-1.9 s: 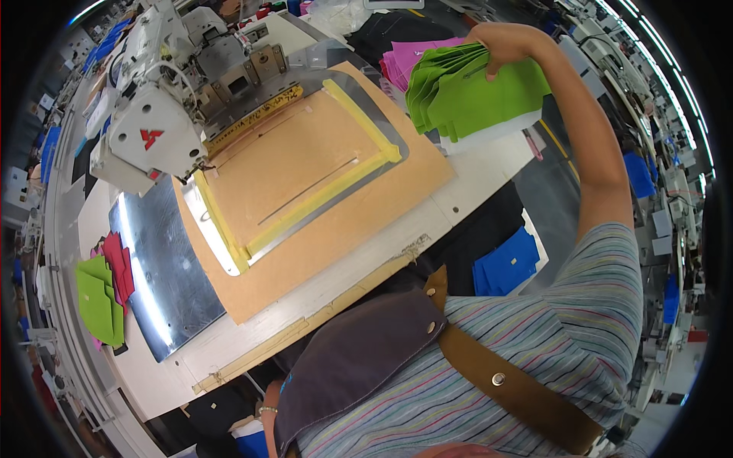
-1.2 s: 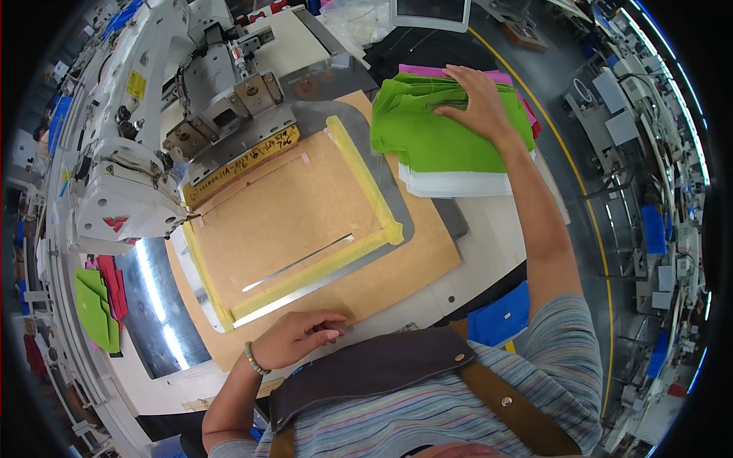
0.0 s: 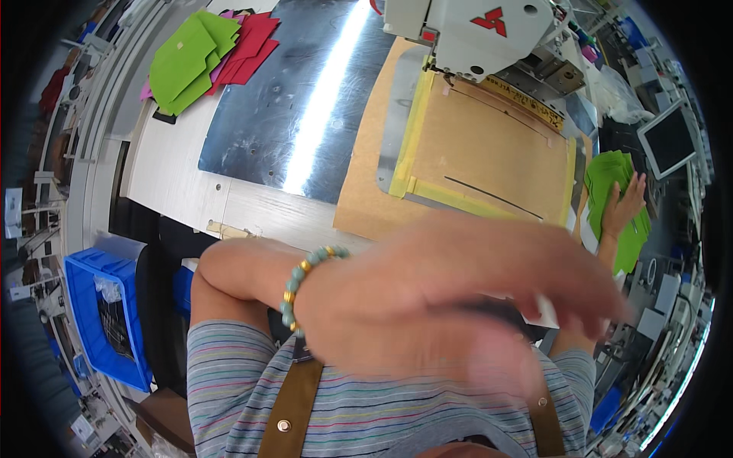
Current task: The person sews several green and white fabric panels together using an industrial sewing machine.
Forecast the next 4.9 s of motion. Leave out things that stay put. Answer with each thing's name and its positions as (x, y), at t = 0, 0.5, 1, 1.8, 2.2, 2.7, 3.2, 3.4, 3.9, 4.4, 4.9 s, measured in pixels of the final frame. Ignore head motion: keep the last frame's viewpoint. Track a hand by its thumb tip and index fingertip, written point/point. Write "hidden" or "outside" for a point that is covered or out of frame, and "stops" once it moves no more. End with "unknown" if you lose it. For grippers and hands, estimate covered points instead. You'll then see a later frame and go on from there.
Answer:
green zippered panel with white edge: (614, 218) (614, 218) (611, 218) (554, 218) (545, 202) (542, 202) (539, 200) (535, 185) (515, 136) (499, 124) (509, 124)
left hand: (513, 344)/(578, 313) (472, 333)/(507, 311) (422, 204)/(436, 199) (476, 224)/(511, 192) (476, 226)/(495, 201) (484, 230)/(502, 218) (480, 227)/(499, 219) (482, 219)/(497, 213) (459, 128)/(471, 120) (442, 142)/(450, 125) (448, 134)/(464, 124)
right hand: (616, 185)/(635, 174) (620, 214)/(632, 201) (620, 214)/(632, 207) (574, 178)/(573, 170) (575, 203)/(581, 180) (588, 215)/(591, 198) (584, 206)/(583, 194) (586, 181)/(586, 167) (562, 121)/(556, 107) (557, 105)/(549, 95) (556, 149)/(558, 134)

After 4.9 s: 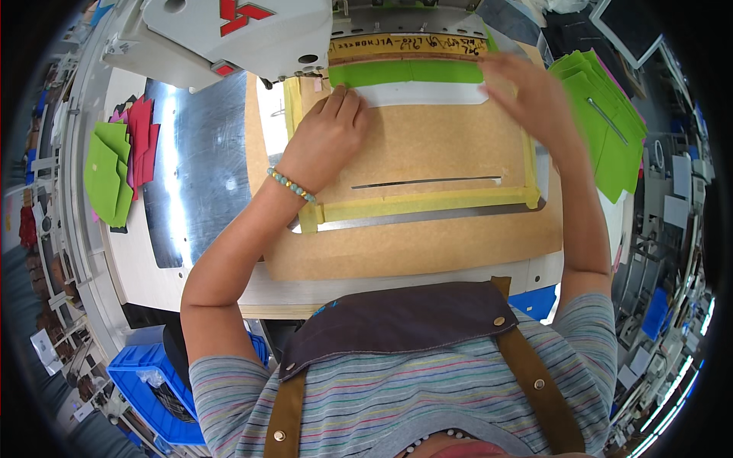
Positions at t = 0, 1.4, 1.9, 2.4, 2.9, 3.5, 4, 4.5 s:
left hand: (347, 124)/(359, 102) (343, 117)/(349, 101) (337, 117)/(344, 98) (335, 113)/(344, 94) (342, 115)/(348, 102) (341, 115)/(351, 98) (340, 110)/(350, 97) (331, 112)/(341, 96)
right hand: (492, 76)/(488, 55) (477, 111)/(473, 103) (621, 59)/(627, 59) (609, 60)/(613, 65) (576, 70)/(581, 65) (479, 108)/(468, 93) (479, 106)/(469, 94) (474, 109)/(471, 101)

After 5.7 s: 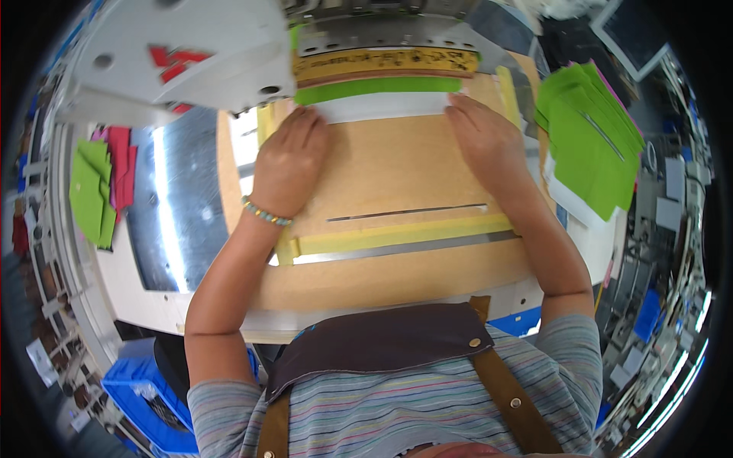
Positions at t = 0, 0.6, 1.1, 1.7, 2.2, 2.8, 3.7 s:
left hand: (310, 137)/(321, 121) (311, 138)/(320, 119) (312, 142)/(318, 122) (305, 137)/(313, 120) (307, 140)/(313, 121) (309, 137)/(318, 120) (309, 139)/(295, 125)
right hand: (459, 125)/(454, 114) (460, 124)/(453, 112) (459, 134)/(451, 119) (457, 127)/(452, 114) (456, 124)/(452, 110) (459, 122)/(453, 110) (508, 95)/(506, 76)

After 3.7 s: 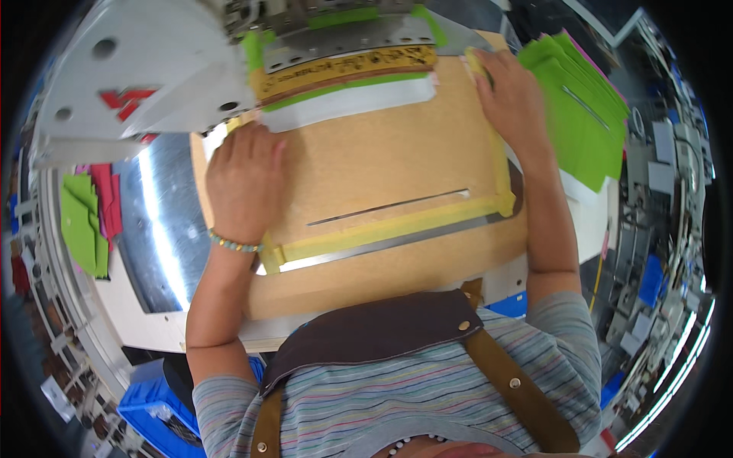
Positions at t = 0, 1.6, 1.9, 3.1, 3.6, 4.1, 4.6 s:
stack of plain green fabric panels: (85, 224) (85, 224) (85, 224) (95, 194) (86, 187) (85, 185) (68, 202)
green fabric panel with sticker: (78, 228) (78, 228) (78, 228) (85, 200) (77, 192) (76, 188) (62, 206)
left hand: (281, 145)/(266, 133) (241, 182)/(227, 164) (109, 205)/(100, 201) (91, 231)/(92, 235) (67, 231)/(71, 234) (80, 208)/(86, 213) (60, 222)/(63, 224)
right hand: (480, 76)/(477, 56) (486, 141)/(482, 115) (529, 129)/(523, 107) (526, 151)/(523, 129) (513, 140)/(510, 119) (518, 145)/(515, 125) (521, 148)/(517, 125)

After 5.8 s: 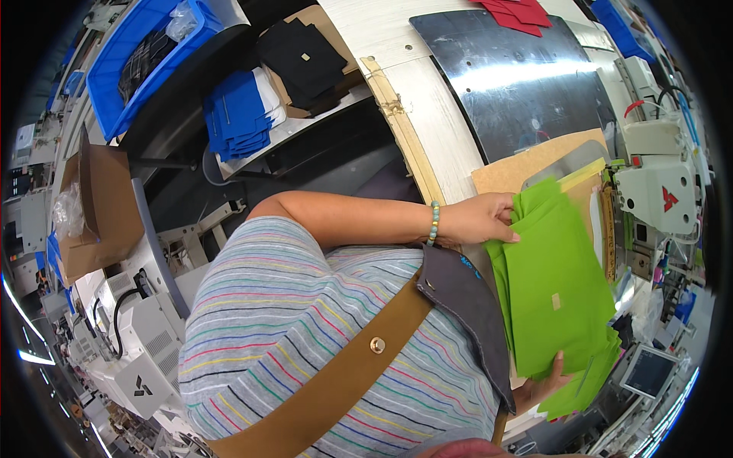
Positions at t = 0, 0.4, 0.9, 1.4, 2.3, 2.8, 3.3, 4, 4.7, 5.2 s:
stack of plain green fabric panels: (552, 281) (522, 264) (521, 265) (503, 268) (481, 270) stops
green fabric panel with sticker: (557, 292) (527, 286) (560, 293) (550, 309) (554, 317) (594, 286) (568, 293) (590, 285) (582, 278) (583, 295)
left hand: (516, 233)/(529, 212) (507, 170)/(526, 149) (560, 217)/(581, 210) (536, 233)/(563, 224) (545, 247)/(553, 250) (571, 214)/(574, 204) (551, 228)/(551, 219) (576, 213)/(592, 211) (562, 211)/(575, 222) (559, 226)/(570, 239)
right hand: (558, 349)/(573, 341) (546, 344)/(564, 341) (556, 311)/(579, 306) (544, 285)/(558, 276) (548, 294)/(553, 288) (598, 275)/(594, 271) (565, 282)/(567, 280) (591, 268)/(589, 265) (579, 264)/(584, 258) (578, 292)/(583, 283)

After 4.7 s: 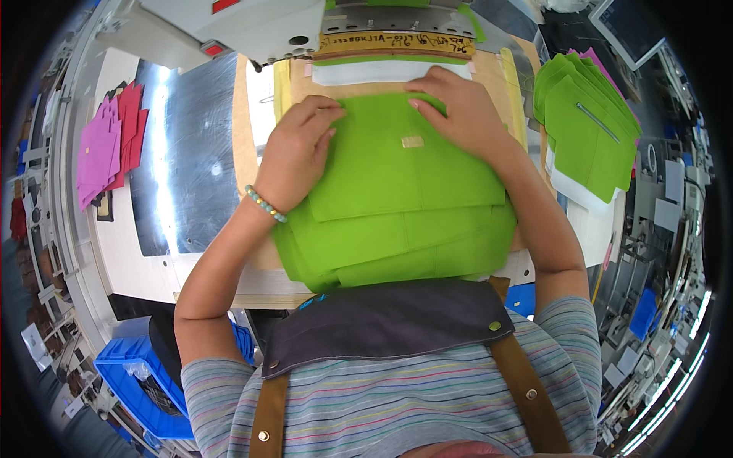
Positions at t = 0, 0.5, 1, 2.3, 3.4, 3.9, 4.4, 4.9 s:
green fabric panel with sticker: (407, 155) (405, 199) (400, 118) (393, 109) stops
left hand: (324, 134)/(341, 115) (324, 173)/(345, 156) (313, 95)/(330, 78) (300, 94)/(323, 74) (302, 95)/(325, 74) (317, 99)/(333, 76) (378, 103)/(387, 68) (376, 103)/(385, 69)
right hand: (418, 103)/(412, 91) (442, 145)/(433, 128) (417, 68)/(409, 58) (421, 65)/(400, 59) (424, 66)/(399, 61) (421, 65)/(399, 60) (436, 65)/(414, 60) (465, 97)/(448, 78)

